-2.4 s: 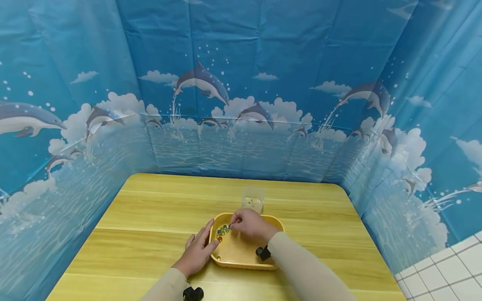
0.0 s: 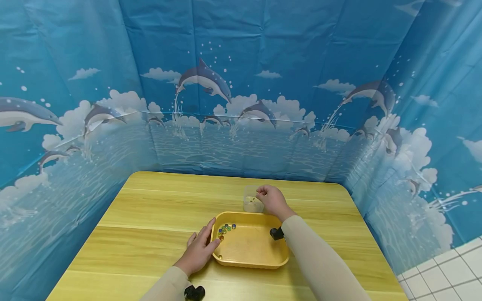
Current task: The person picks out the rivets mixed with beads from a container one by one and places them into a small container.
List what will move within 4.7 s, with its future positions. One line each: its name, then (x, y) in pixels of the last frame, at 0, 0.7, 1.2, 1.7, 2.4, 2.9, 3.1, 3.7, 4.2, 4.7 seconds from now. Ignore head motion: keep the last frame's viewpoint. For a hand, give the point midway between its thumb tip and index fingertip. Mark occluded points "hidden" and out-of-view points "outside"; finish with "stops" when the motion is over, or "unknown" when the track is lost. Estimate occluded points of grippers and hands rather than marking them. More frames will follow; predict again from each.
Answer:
right hand: (263, 194) (256, 198) (236, 229) (231, 243) (228, 241) (229, 235) (229, 234) (230, 233) (229, 236) (228, 239)

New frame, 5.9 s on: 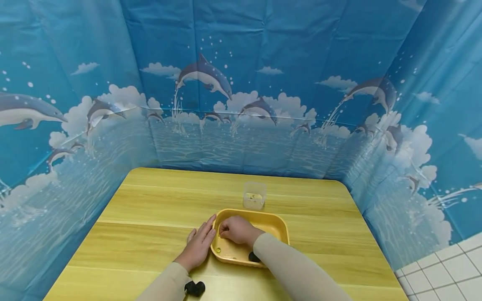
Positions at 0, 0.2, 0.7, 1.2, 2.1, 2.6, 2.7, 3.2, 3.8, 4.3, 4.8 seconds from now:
small metal rivet: hidden hidden hidden hidden (228, 225) (236, 213) (237, 210) (245, 201) (251, 196) (256, 193) (256, 192)
left hand: (222, 222) (222, 222) (223, 223) (230, 235) stops
right hand: (228, 237) (229, 236) (229, 236) (229, 236) (236, 225) (243, 214) (244, 212) (252, 202) (259, 196) (263, 192) (264, 192)

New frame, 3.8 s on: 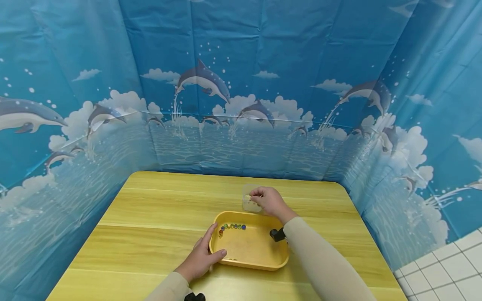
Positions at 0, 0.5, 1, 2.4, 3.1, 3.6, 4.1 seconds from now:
right hand: (258, 197) (262, 194) (263, 194) (261, 193) (239, 222) (235, 229) (234, 233)

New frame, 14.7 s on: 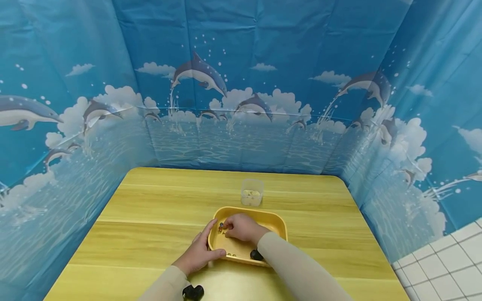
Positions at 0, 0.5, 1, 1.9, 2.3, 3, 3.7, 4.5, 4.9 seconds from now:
small metal rivet: (224, 233) (222, 235) (220, 236) (226, 229) (233, 215) (252, 188) hidden hidden hidden
right hand: (231, 233) (229, 233) (228, 237) (235, 230) (241, 215) (259, 188) (261, 183) (233, 219) (228, 230)

